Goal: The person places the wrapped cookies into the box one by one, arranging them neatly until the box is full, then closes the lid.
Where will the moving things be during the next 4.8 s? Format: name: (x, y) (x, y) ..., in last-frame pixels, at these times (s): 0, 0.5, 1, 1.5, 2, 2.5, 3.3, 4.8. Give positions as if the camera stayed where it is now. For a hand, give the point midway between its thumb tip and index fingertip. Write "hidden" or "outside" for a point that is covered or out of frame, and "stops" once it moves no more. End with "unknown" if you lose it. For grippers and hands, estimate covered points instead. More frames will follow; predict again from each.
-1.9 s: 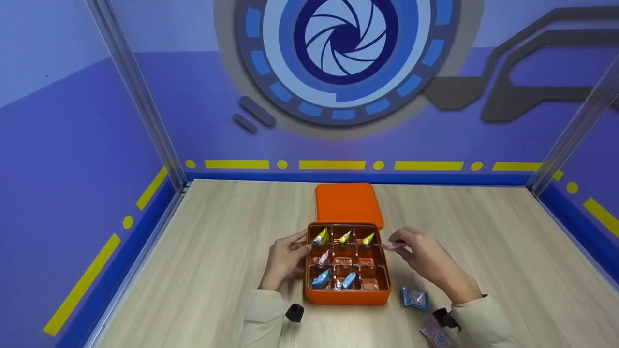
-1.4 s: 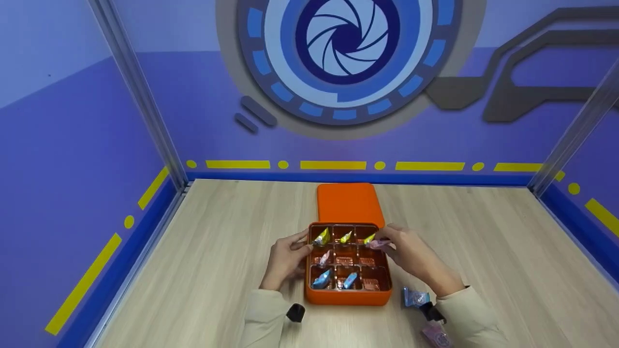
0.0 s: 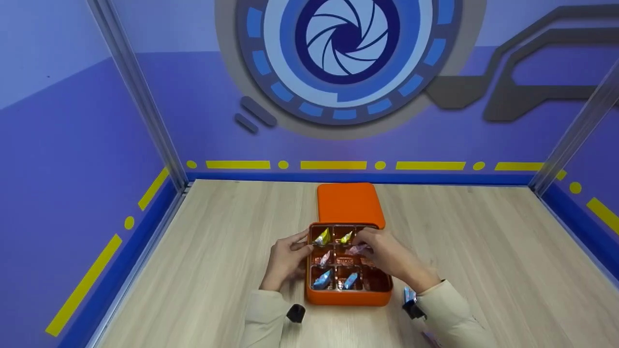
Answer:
pink wrapped cookie: (358, 249) (354, 251) (349, 251) (348, 255) stops
right hand: (359, 253) (355, 254) (351, 253) (351, 256) (349, 256) (349, 258) (352, 256) (384, 267)

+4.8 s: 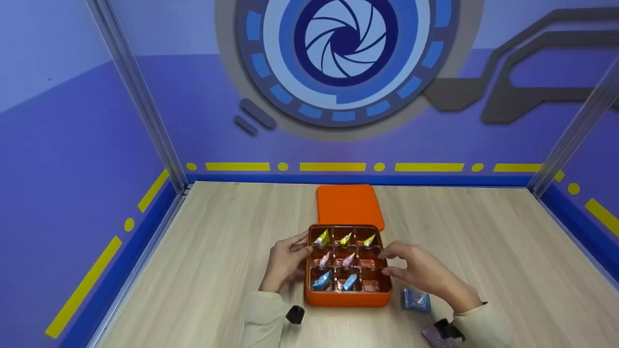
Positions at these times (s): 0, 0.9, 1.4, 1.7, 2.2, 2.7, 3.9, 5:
blue wrapped cookie: (416, 301) (416, 301) (412, 299) (413, 293) (418, 291) (419, 284) (414, 273) (402, 262)
right hand: (383, 268) (409, 290) (413, 302) (413, 298) (416, 300) (419, 289) (415, 279) (403, 268)

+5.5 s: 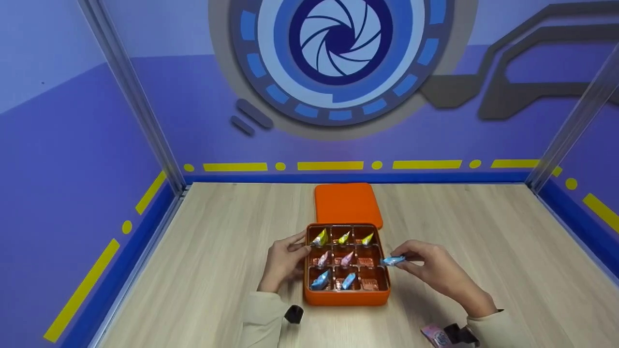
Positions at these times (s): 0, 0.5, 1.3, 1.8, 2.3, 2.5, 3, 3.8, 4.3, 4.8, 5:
blue wrapped cookie: (393, 260) (384, 264) (374, 275) (373, 277) (374, 278) (373, 280) stops
right hand: (396, 266) (387, 269) (378, 280) stops

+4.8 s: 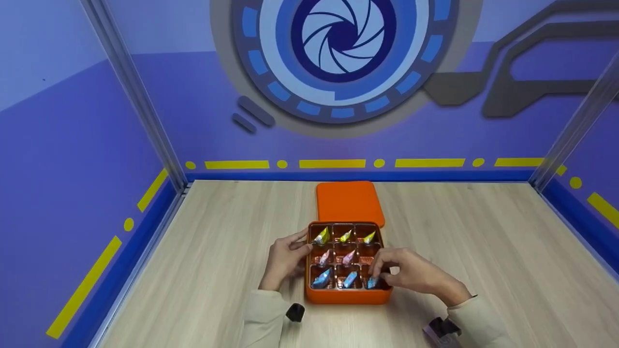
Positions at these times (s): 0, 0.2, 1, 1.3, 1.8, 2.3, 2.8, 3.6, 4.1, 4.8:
pink wrapped cookie: (433, 334) (433, 334) (433, 334) (433, 334) (433, 334) (433, 334) (436, 335) (423, 306) (424, 301) (423, 293)
right hand: (380, 281) (379, 282) (388, 279) (393, 285) (404, 294) (412, 310) (425, 322) (425, 312) (426, 304) (425, 300)

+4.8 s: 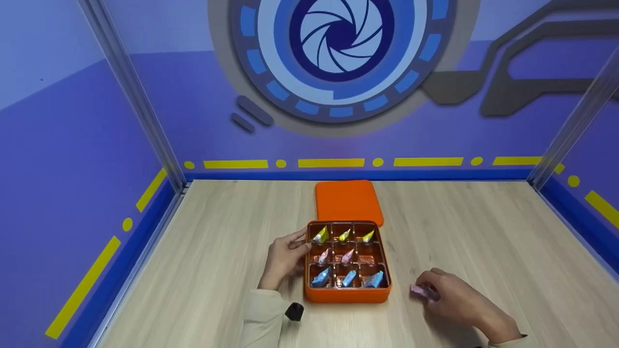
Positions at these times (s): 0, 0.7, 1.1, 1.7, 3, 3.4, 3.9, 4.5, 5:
pink wrapped cookie: (422, 291) (419, 279) (414, 265) (407, 254) (382, 249) (378, 250) (372, 255) stops
right hand: (424, 299) (417, 284) (416, 270) (407, 259) (384, 252) (379, 253) stops

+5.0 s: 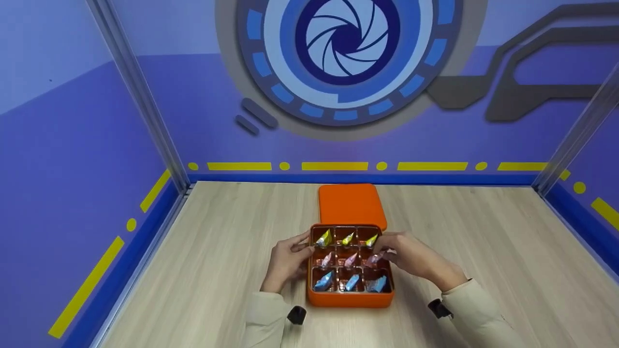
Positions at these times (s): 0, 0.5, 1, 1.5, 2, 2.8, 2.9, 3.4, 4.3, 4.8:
left hand: (316, 243) (316, 242) (315, 242) (321, 245) (319, 232) (328, 199) (330, 198) (333, 201) (335, 202) (330, 195)
right hand: (381, 258) (380, 258) (379, 258) (379, 252) (378, 229) (373, 198) (374, 199) (375, 206) (379, 206) (382, 199)

